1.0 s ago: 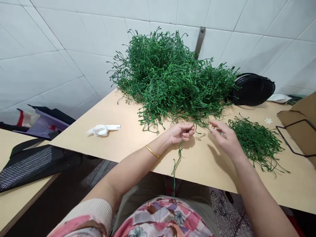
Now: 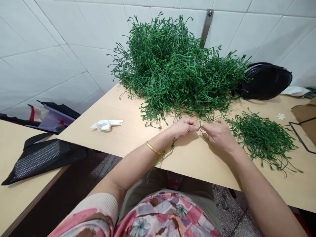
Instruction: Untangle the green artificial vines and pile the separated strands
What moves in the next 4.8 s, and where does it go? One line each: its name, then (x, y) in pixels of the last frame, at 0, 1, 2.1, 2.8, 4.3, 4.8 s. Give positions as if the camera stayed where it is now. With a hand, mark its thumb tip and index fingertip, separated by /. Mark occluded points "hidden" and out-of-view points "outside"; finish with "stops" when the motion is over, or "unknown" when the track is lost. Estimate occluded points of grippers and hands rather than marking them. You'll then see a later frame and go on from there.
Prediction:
long green artificial vine stem: (171, 147) (175, 150) (179, 149) (184, 151) (203, 138) (227, 167)
short green vine strand: (202, 131) (197, 137) hidden hidden hidden hidden
left hand: (200, 129)/(196, 130) (198, 122)/(196, 125) (190, 112)/(194, 115) (185, 108)/(192, 111) (188, 109)/(193, 114) (187, 110)/(191, 114)
right hand: (206, 130)/(205, 133) (201, 134)/(198, 137) unknown

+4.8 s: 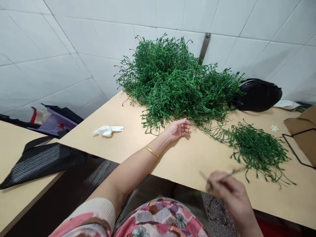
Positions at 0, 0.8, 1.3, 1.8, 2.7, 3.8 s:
branched green artificial vine sprig: hidden hidden hidden (198, 128) (184, 146) (177, 139)
left hand: (187, 120)/(190, 124) (206, 136)/(206, 140) (188, 118)/(196, 115) (191, 133)/(194, 132) (189, 134)/(187, 137) (172, 137)/(171, 140)
right hand: (214, 181)/(211, 186) (216, 175)/(208, 173) (205, 132)/(202, 132) (201, 134)/(201, 137) (194, 136)/(188, 130) (195, 133)/(190, 125)

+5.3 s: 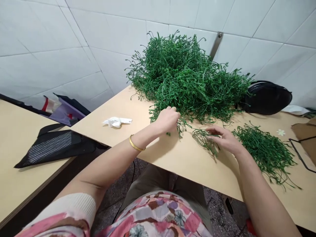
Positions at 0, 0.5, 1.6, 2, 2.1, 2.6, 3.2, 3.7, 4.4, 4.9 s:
branched green artificial vine sprig: (204, 140) (210, 139) (208, 130) (205, 136) (203, 138) (202, 137) (200, 141) (200, 144) (203, 137) (199, 141)
small bunch of green vine strands: hidden hidden hidden hidden hidden hidden hidden hidden (232, 129) (210, 133)
left hand: (176, 118)/(177, 122) (202, 129)/(201, 132) (204, 126)/(205, 126) (206, 132)/(206, 133) (204, 131)/(205, 132) (206, 129)/(205, 134) (203, 132)/(203, 136) (202, 136)/(203, 138) (202, 133)/(203, 131) (203, 132)/(205, 135)
right hand: (208, 136)/(206, 132) (220, 127)/(219, 129) (215, 130)/(213, 134) (211, 132)/(210, 136) (211, 132)/(209, 135) (212, 132)/(210, 126) (208, 134)/(205, 133) (208, 134)/(207, 137) (230, 125)/(228, 127) (206, 134)/(205, 135)

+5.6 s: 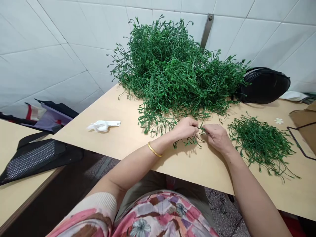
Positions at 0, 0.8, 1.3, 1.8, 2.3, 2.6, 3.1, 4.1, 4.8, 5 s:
branched green artificial vine sprig: (189, 140) (186, 138) (188, 139) (188, 140) (190, 141) (186, 141) (185, 130) (192, 135) (188, 136) (186, 135)
small bunch of green vine strands: (203, 130) (203, 131) (202, 130) (204, 129) (201, 132) (205, 133) (255, 123) hidden hidden hidden
left hand: (196, 131)/(193, 133) (201, 130)/(196, 132) (198, 125)/(196, 127) (200, 127)/(197, 130) (194, 131)/(195, 134) (199, 138)/(198, 140) (199, 122)/(193, 122) (201, 124)/(197, 126) stops
right hand: (207, 132)/(203, 133) (203, 133)/(196, 126) (202, 133)/(197, 124) (199, 131)/(198, 128) (200, 133)/(199, 133) (199, 135)/(202, 141) (246, 120)/(243, 125) (257, 117)/(257, 115) (200, 125)/(199, 132) (199, 123)/(199, 130)

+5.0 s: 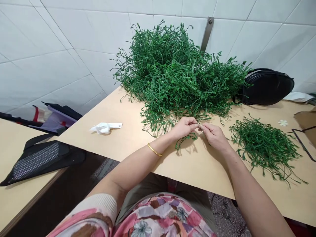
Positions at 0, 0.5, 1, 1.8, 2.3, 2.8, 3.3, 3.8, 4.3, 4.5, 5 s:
branched green artificial vine sprig: (187, 137) (188, 138) (193, 141) (208, 132) (202, 129) (200, 135) (196, 136) (195, 135) (196, 137) (194, 135) (194, 141)
short green vine strand: (201, 128) (207, 126) (243, 123) hidden hidden hidden hidden hidden hidden hidden hidden
left hand: (202, 126)/(197, 129) (203, 122)/(198, 127) (197, 124)/(200, 126) (204, 133)/(202, 134) (200, 125)/(195, 126) (201, 127)/(198, 128) (200, 128)/(197, 129) (198, 128)/(194, 128) (203, 131)/(196, 130) (202, 129)/(194, 127) (199, 139)/(194, 138)
right hand: (200, 126)/(200, 133) (212, 119)/(210, 125) (237, 120)/(241, 116) (215, 123)/(215, 124) (218, 120)/(214, 122) (202, 129)/(199, 126) (201, 130)/(198, 131) (201, 132)/(200, 134) (205, 128)/(207, 135) (205, 131)/(201, 132) (205, 145)/(204, 149)

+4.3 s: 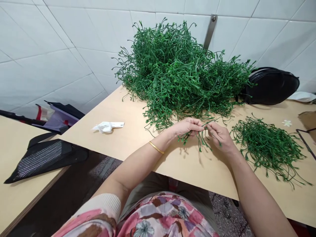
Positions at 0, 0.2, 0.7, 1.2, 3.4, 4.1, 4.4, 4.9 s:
left hand: (206, 130)/(199, 129) (205, 128)/(197, 127) (202, 139)/(197, 137) (206, 139)/(203, 139) (205, 127)/(196, 127) (207, 129)/(199, 129) (206, 127)/(197, 127) (202, 130)/(200, 129)
right hand: (208, 128)/(209, 135) (207, 130)/(203, 132) (208, 145)/(207, 148) (209, 138)/(212, 145) (202, 126)/(202, 131) unknown

